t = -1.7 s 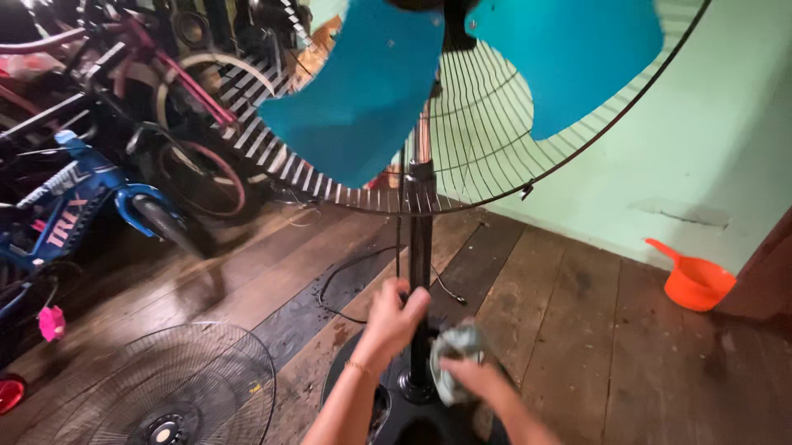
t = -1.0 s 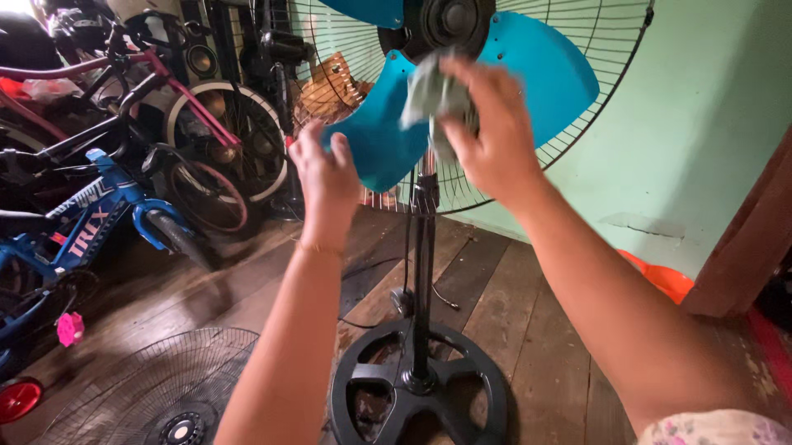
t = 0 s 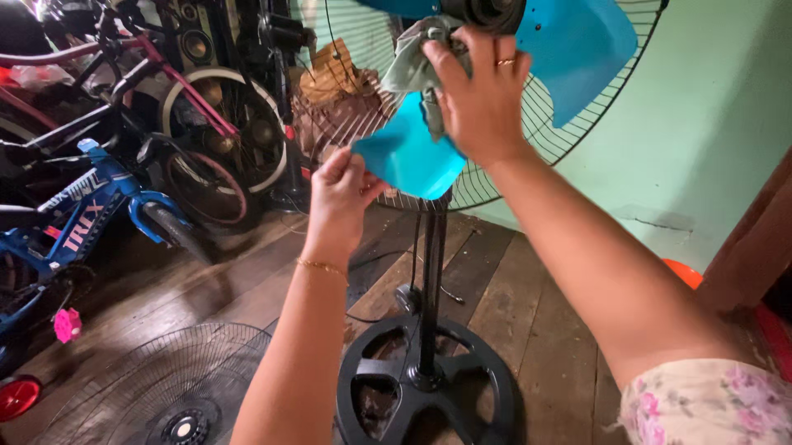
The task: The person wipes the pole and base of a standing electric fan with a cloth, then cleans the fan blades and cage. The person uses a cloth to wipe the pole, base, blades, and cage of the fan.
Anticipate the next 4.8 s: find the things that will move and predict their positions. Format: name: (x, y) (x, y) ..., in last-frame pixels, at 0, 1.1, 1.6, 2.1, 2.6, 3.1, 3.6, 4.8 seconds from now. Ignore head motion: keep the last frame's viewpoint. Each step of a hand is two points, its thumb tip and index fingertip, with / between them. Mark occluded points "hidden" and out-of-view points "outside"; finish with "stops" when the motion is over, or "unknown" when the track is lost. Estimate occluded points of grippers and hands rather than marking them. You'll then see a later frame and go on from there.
grey-green cloth: (421, 62) (412, 104) (403, 72) (424, 89) (435, 154) (453, 244) (451, 253) outside
blue fan blade assembly: (480, 15) (465, 27) (477, 9) (488, 13) (475, 11) (463, 17) (471, 12) (482, 14)
left hand: (361, 156)/(369, 157) (337, 140)/(347, 142) (333, 134)/(343, 132) (335, 131)/(347, 132) (337, 132)/(347, 133) (338, 132)/(341, 130) (341, 130)/(347, 128) (490, 116)/(415, 38)
right hand: (439, 93)/(432, 53) (421, 126)/(420, 76) (408, 89)/(408, 49) (444, 100)/(431, 65) (452, 159)/(450, 133) (448, 237)/(462, 225) (436, 238)/(439, 235) (556, 21)/outside

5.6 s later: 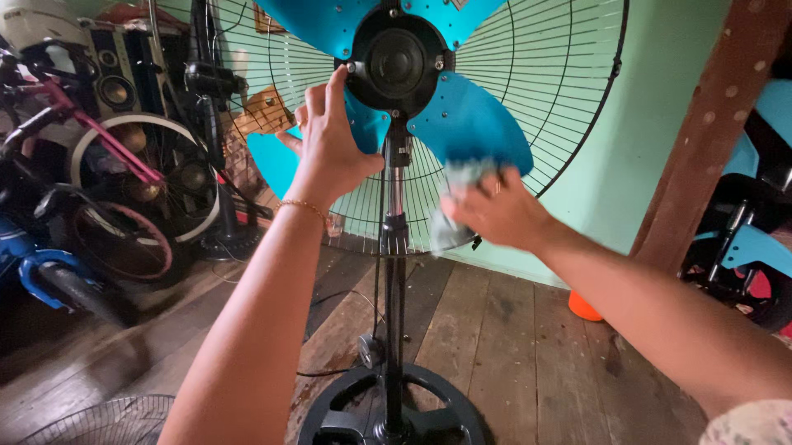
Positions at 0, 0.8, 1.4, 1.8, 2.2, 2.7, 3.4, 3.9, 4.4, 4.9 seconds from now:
grey-green cloth: (460, 200) (462, 157) (394, 50) (407, 137) (365, 109) (443, 184) (358, 210) (304, 183) (356, 162) (326, 133)
blue fan blade assembly: (395, 63) (397, 64) (381, 80) (395, 60) (379, 51) (394, 59) (388, 61) (387, 99) (392, 103) (391, 78)
left hand: (378, 166)/(341, 68) (381, 163)/(327, 66) (390, 161)/(333, 81) (380, 164)/(322, 74) (362, 151)/(326, 87) (374, 152)/(339, 61) (314, 203)/(331, 201) (271, 193)/(288, 178) (269, 195)/(285, 191) (268, 195)/(281, 195)
right hand: (467, 211)/(448, 201) (492, 156)/(463, 124) (424, 31)/outside (428, 144)/(419, 114) (375, 132)/(356, 118) (446, 186)/(431, 168) (365, 244)/(335, 220) (324, 216)/(312, 167) (379, 181)/(380, 147) (345, 158)/(315, 117)

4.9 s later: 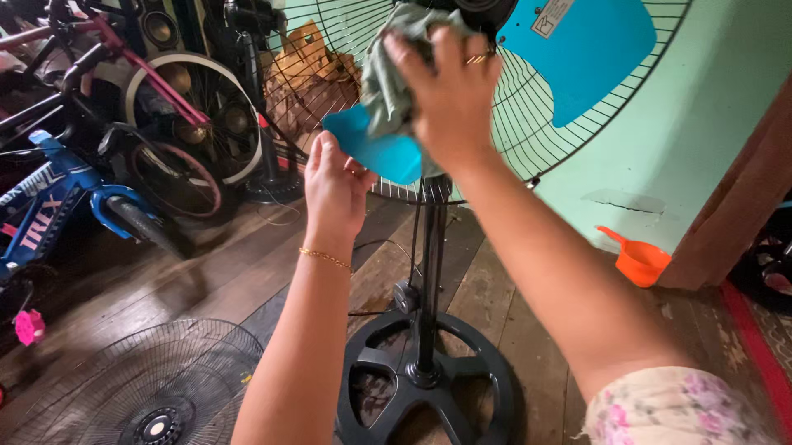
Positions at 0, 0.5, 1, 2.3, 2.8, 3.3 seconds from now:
grey-green cloth: (398, 68) (398, 69) (368, 92) (397, 75) (386, 150) (409, 193)
blue fan blade assembly: (476, 10) (483, 7) (464, 10) (474, 28) (464, 9) outside
right hand: (414, 99)/(390, 48) (421, 86)/(412, 38) (395, 103)/(377, 77) (433, 82)/(419, 46) (401, 152)/(392, 138) (427, 195)/(403, 182)

